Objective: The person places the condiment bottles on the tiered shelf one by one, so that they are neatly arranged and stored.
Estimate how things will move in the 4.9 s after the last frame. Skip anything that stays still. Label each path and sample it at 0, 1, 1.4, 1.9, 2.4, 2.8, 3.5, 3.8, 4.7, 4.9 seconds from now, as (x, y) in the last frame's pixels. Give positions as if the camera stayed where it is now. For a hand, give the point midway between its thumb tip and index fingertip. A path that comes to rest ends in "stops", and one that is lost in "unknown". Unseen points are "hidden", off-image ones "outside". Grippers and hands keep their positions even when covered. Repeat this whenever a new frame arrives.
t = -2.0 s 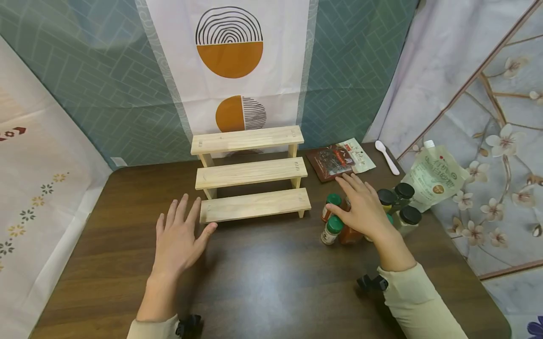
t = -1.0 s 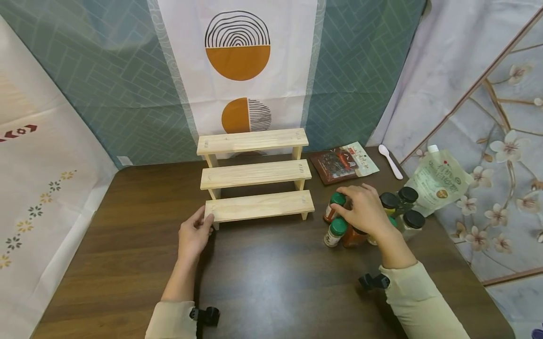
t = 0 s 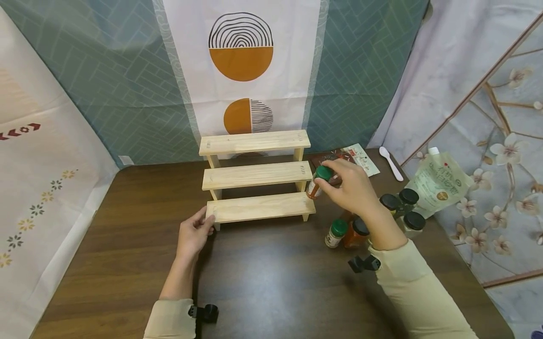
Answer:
green-capped red spice bottle: (318, 182) (289, 157) (276, 148) (261, 138) (247, 131) (235, 129) (223, 131) stops
right hand: (316, 173) (285, 147) (270, 136) (254, 126) (239, 118) (226, 116) (214, 117) (211, 119) (253, 142) (262, 152)

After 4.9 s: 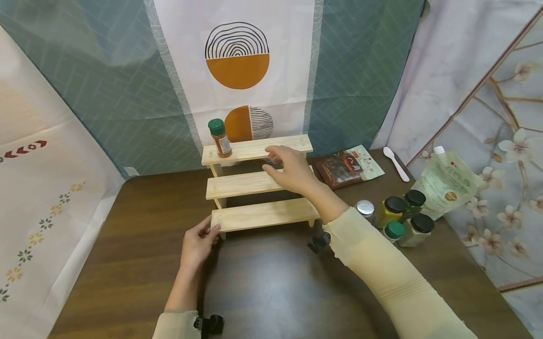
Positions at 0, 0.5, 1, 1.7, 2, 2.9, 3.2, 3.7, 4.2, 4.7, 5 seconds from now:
silver-capped brown spice jar: (364, 210) (364, 210) (364, 210) (364, 210) (364, 210) (360, 211) (359, 211) (357, 191) (339, 168) (326, 157) (315, 149)
right hand: (261, 158) (291, 175) (326, 180) (354, 192) (358, 203) (359, 208) (356, 208) (356, 183) (337, 158) (323, 146) (312, 139)

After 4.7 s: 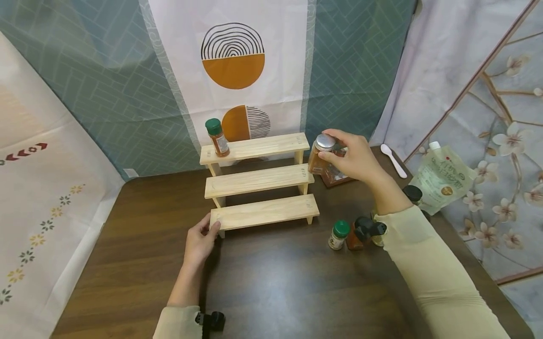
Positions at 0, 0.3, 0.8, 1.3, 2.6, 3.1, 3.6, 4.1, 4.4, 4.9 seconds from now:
silver-capped brown spice jar: (321, 154) (311, 147) (294, 141) (281, 134) (252, 131) stops
right hand: (318, 144) (308, 136) (290, 129) (275, 123) (244, 119) (244, 118) (267, 127) (280, 141) (290, 145) (310, 156)

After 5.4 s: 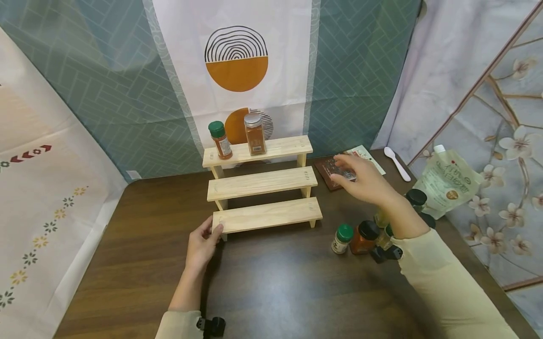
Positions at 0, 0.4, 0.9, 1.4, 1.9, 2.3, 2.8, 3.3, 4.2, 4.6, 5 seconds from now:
black-capped yellow spice jar: hidden hidden (387, 213) (387, 213) (388, 210) (387, 209) (379, 207) (371, 191) (333, 149) (321, 140) (313, 134)
right hand: (331, 167) (346, 176) (366, 182) (381, 193) (382, 201) (380, 202) (375, 200) (370, 182) (330, 136) (317, 126) (308, 120)

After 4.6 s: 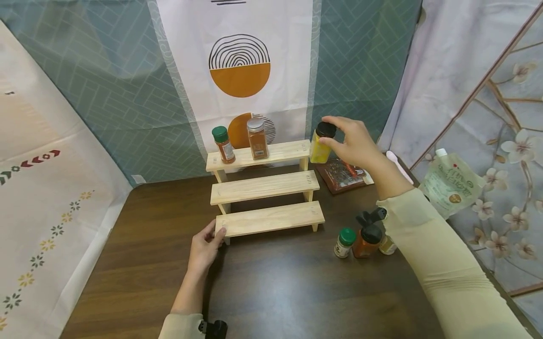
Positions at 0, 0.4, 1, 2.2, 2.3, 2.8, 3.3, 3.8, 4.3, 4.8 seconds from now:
black-capped yellow spice jar: (322, 143) (315, 137) (302, 135) (296, 133) stops
black-capped green herb jar: (422, 199) (422, 199) (422, 199) (422, 199) (422, 199) (422, 199) (422, 199) (422, 199) (411, 209) (406, 207)
right hand: (318, 130) (309, 124) (295, 120) (315, 134) (319, 141) (340, 158) (362, 169) (386, 179) (405, 193) (405, 196)

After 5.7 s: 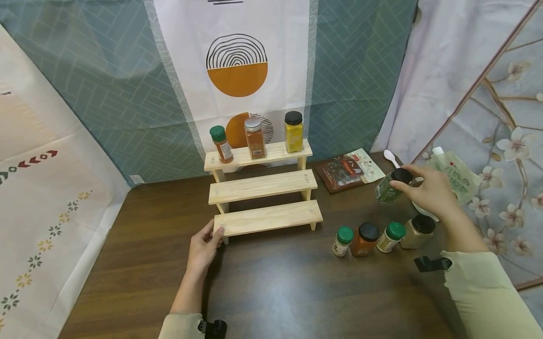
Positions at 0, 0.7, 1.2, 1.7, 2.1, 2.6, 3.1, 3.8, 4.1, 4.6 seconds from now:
black-capped green herb jar: (393, 186) (363, 176) (342, 177) (321, 173) (307, 173) (285, 175) (263, 175) (238, 174) (230, 176) (224, 177)
right hand: (394, 176) (358, 165) (338, 162) (317, 161) (302, 161) (279, 163) (255, 164) (228, 163) (219, 167) (213, 168)

